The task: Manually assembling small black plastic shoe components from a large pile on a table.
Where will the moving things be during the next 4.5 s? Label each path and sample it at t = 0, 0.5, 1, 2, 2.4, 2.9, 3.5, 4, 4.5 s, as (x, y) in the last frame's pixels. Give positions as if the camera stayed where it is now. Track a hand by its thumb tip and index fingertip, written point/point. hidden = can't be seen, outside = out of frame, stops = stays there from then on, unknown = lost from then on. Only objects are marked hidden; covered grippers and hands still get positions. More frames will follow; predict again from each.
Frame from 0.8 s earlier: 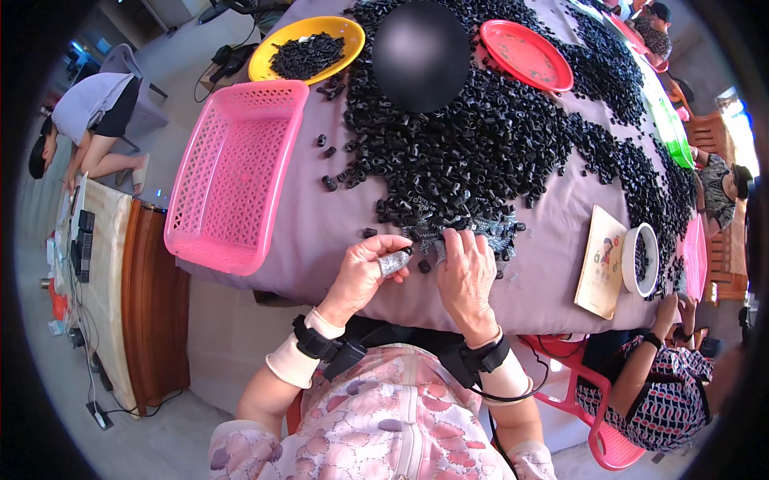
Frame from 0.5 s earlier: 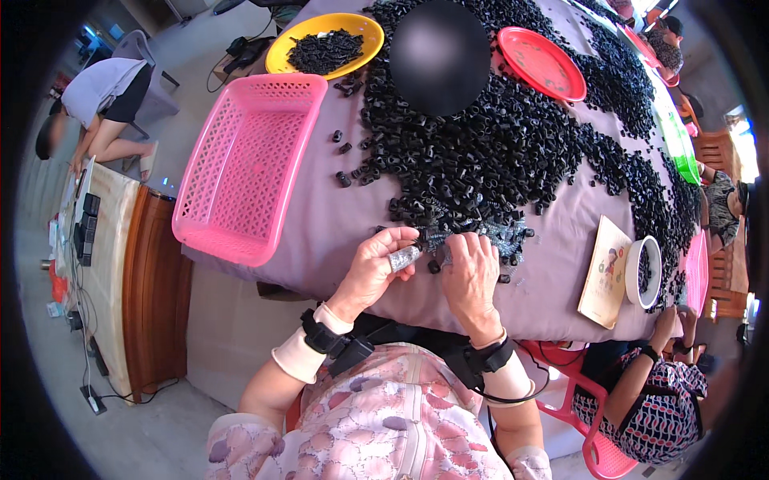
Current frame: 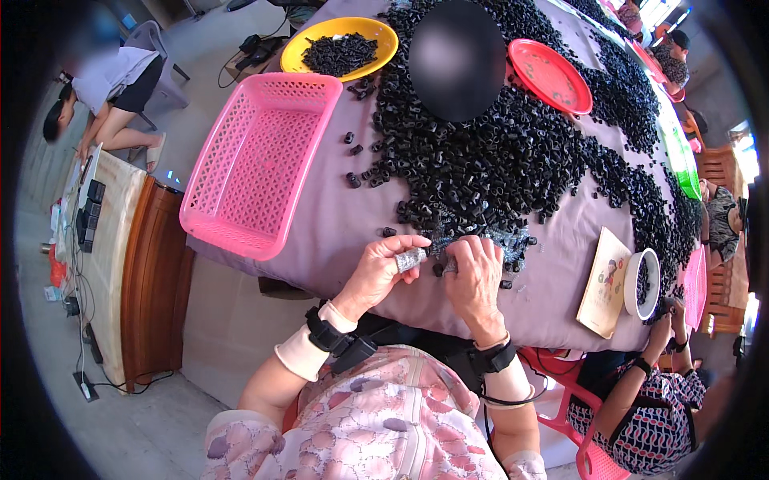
left hand: (414, 252)/(426, 242) (417, 252)/(429, 242) (418, 255)/(429, 244) (419, 254)/(431, 246) (415, 257)/(426, 248) (411, 258)/(417, 246) (414, 258)/(417, 249) (413, 252)/(415, 248) (412, 257)/(410, 247)
right hand: (454, 265)/(454, 252) (452, 268)/(448, 249) (439, 265)/(442, 249) (434, 268)/(438, 256) (423, 272)/(428, 256) (418, 272)/(429, 259) (418, 274)/(424, 254) stops

